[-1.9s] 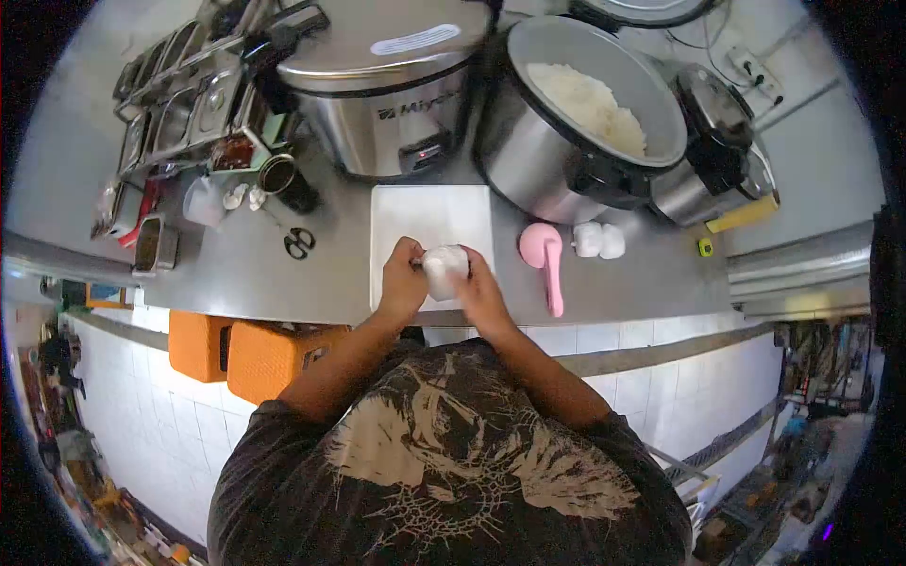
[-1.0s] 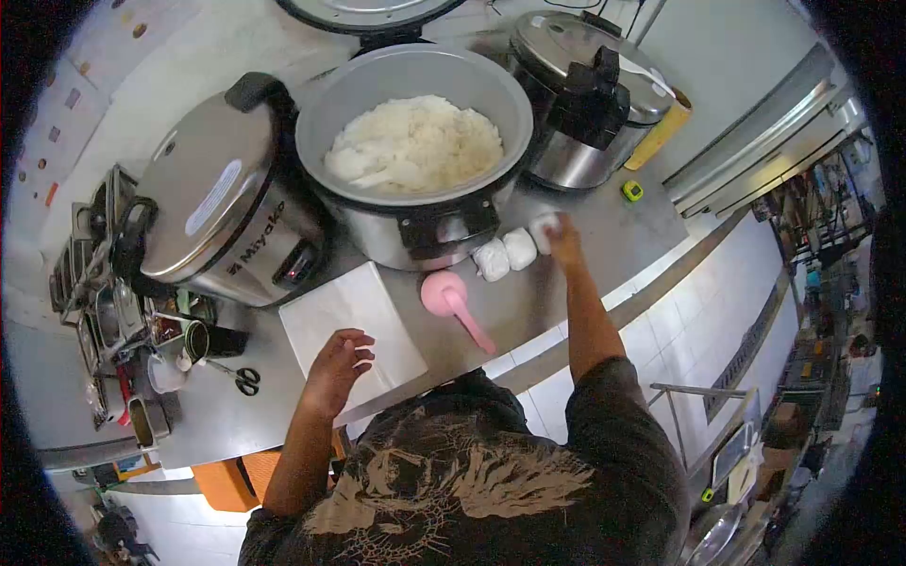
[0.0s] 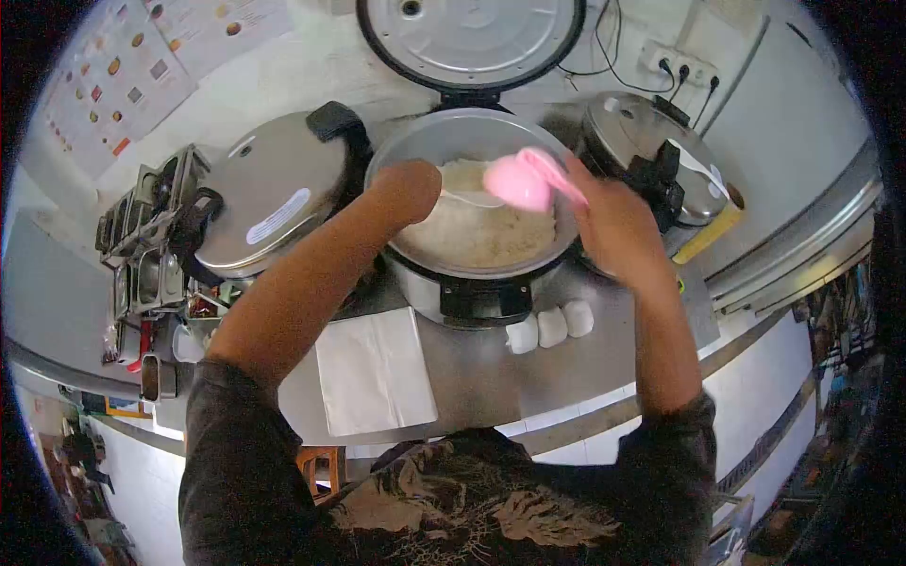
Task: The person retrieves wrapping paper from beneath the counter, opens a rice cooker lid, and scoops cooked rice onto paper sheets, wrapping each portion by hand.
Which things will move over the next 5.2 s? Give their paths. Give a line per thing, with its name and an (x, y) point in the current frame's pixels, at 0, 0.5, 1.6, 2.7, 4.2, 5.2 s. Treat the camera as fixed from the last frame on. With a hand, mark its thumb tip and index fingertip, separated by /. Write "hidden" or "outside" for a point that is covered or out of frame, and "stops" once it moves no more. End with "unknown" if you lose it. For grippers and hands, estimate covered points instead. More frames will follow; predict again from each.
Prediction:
pink rice scoop: (529, 180) (450, 196) (529, 237) (528, 245) (345, 397) (417, 391)
white rice paddle: (471, 200) (411, 140) (494, 228) hidden hidden hidden
scooped portion of rice: hidden hidden (492, 207) (521, 219) hidden (351, 401)
left hand: (420, 191)/(418, 191) (389, 174)/(389, 156) (451, 252)/(468, 234) (466, 236)/(489, 213) (337, 423)/(342, 413) (334, 423)/(333, 414)
right hand: (576, 204)/(570, 175) (476, 198)/(480, 193) (551, 252)/(549, 268) (544, 271)/(534, 251) (395, 410)/(376, 388) (424, 410)/(418, 402)

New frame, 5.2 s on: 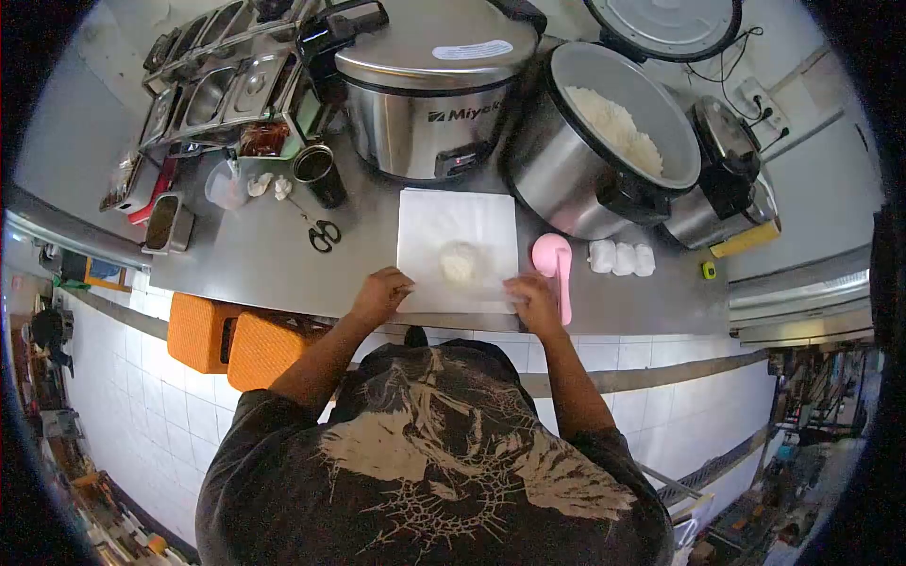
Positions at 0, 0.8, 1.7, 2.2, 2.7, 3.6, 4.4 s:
white wrapping paper sheet: (457, 252) (454, 264) (457, 245) (455, 240) (454, 241) (456, 277) (461, 269)
left hand: (407, 296)/(409, 286) (409, 273)/(403, 272) (439, 240)/(449, 227) (422, 220)/(419, 215) (423, 238)/(426, 236) (447, 296)/(442, 263) (441, 262)/(441, 256)
right hand: (512, 300)/(508, 289) (482, 300)/(487, 282) (475, 245)/(472, 209) (498, 233)/(502, 231) (482, 233)/(472, 224) (456, 308)/(484, 274) (485, 275)/(489, 266)

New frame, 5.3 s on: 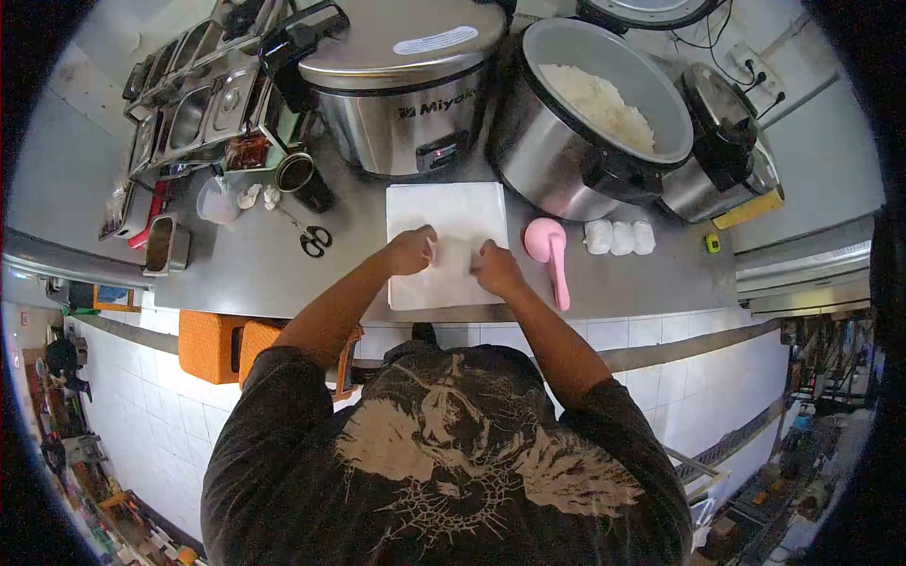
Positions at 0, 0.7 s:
white wrapping paper sheet: (453, 258) (482, 275)
scooped portion of rice: (453, 258) (482, 275)
left hand: (429, 264)/(435, 249) (468, 273)/(470, 260)
right hand: (477, 267)/(482, 260) (503, 281)/(506, 262)

